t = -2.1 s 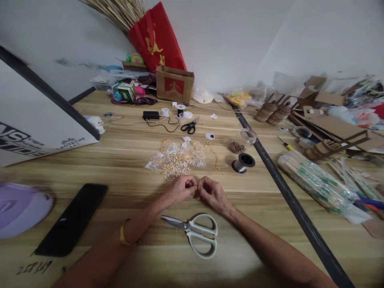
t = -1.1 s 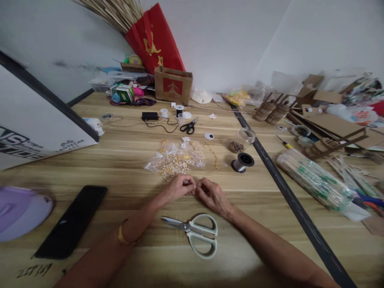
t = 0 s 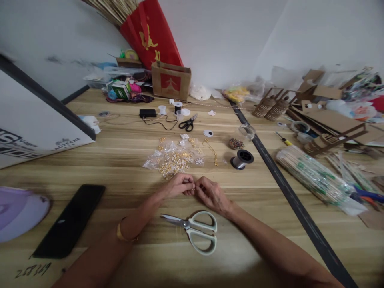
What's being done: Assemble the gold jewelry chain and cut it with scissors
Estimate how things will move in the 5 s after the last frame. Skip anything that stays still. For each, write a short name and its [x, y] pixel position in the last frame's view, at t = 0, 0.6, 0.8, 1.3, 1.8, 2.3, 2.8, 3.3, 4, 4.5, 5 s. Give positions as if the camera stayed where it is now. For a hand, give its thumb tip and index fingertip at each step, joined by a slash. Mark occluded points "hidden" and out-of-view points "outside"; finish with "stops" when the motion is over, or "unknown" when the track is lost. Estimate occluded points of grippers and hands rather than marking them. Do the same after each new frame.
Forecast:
left hand: [199, 188]/[193, 189] [199, 186]/[194, 188] [199, 186]/[193, 188] [198, 180]/[194, 185] [195, 176]/[192, 179] [199, 179]/[195, 180] [200, 181]/[197, 182] [200, 181]/[197, 181] [200, 181]/[195, 183] [199, 185]/[194, 187] [197, 188]/[195, 192]
right hand: [198, 189]/[197, 191] [196, 193]/[193, 192] [195, 194]/[192, 191] [198, 194]/[191, 184] [198, 190]/[190, 179] [200, 180]/[198, 180] [199, 181]/[199, 184] [202, 177]/[201, 179] [203, 176]/[203, 179] [201, 181]/[203, 185] [198, 184]/[199, 187]

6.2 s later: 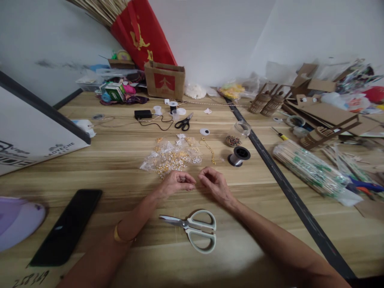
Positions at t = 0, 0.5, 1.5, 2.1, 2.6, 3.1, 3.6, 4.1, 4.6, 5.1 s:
left hand: [195, 189]/[195, 185] [196, 182]/[192, 183] [196, 185]/[194, 183] [195, 187]/[193, 187] [192, 175]/[194, 180] [194, 176]/[196, 179] [196, 178]/[199, 180] [196, 185]/[195, 186] [196, 180]/[194, 182] [193, 180]/[191, 185]
right hand: [199, 176]/[201, 180] [200, 175]/[202, 179] [202, 173]/[202, 176] [199, 177]/[200, 180] [194, 184]/[196, 181] [192, 188]/[192, 183] [196, 182]/[197, 185] [195, 181]/[198, 184] [195, 182]/[197, 185] [195, 184]/[198, 188]

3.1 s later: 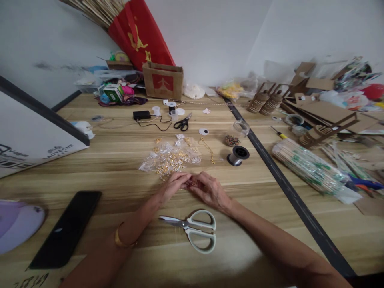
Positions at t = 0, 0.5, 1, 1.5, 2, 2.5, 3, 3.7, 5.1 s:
left hand: [192, 176]/[195, 179] [195, 178]/[198, 180] [196, 185]/[195, 186] [195, 180]/[193, 182] [192, 180]/[190, 185] [194, 177]/[190, 181] [194, 178]/[189, 179] [188, 179]/[187, 176] [162, 189]/[161, 193]
right hand: [192, 188]/[191, 183] [195, 182]/[196, 185] [194, 181]/[197, 184] [194, 182]/[196, 185] [195, 184]/[197, 188] [194, 181]/[193, 177] [192, 184]/[193, 186] [198, 175]/[197, 176] [203, 172]/[199, 173]

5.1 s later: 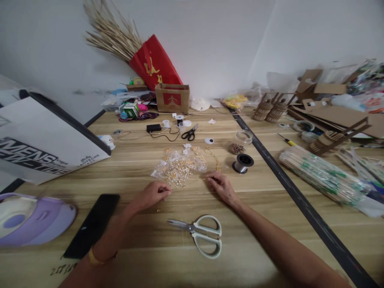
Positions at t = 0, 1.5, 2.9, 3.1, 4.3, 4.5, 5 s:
left hand: [171, 193]/[170, 197] [150, 193]/[150, 193] [195, 192]/[198, 189] [197, 194]/[198, 194] [197, 190]/[197, 193] [196, 187]/[196, 189] [205, 191]/[203, 194]
right hand: [208, 179]/[204, 179] [202, 190]/[200, 192] [203, 191]/[202, 193] [201, 193]/[200, 195] [210, 240]/[194, 225] stops

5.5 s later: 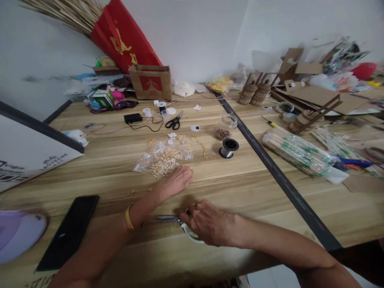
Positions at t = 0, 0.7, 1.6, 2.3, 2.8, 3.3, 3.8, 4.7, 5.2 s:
white-handled scissors: [187, 222] [192, 221] [211, 206] [202, 198] [199, 195] [199, 194] [199, 193] [207, 192] [209, 191]
left hand: [190, 178]/[189, 182] [185, 177]/[186, 178] [185, 175]/[190, 175] [189, 167]/[192, 174] [188, 167]/[192, 175] [188, 167]/[192, 175] [188, 167]/[192, 175] [179, 176]/[182, 176] [178, 179]/[178, 182]
right hand: [195, 226]/[181, 215] [197, 226]/[191, 218] [213, 213]/[206, 202] [200, 205]/[199, 193] [197, 202]/[199, 194] [199, 200]/[198, 194] [198, 200]/[198, 193] [205, 197]/[204, 189] [209, 197]/[206, 189]

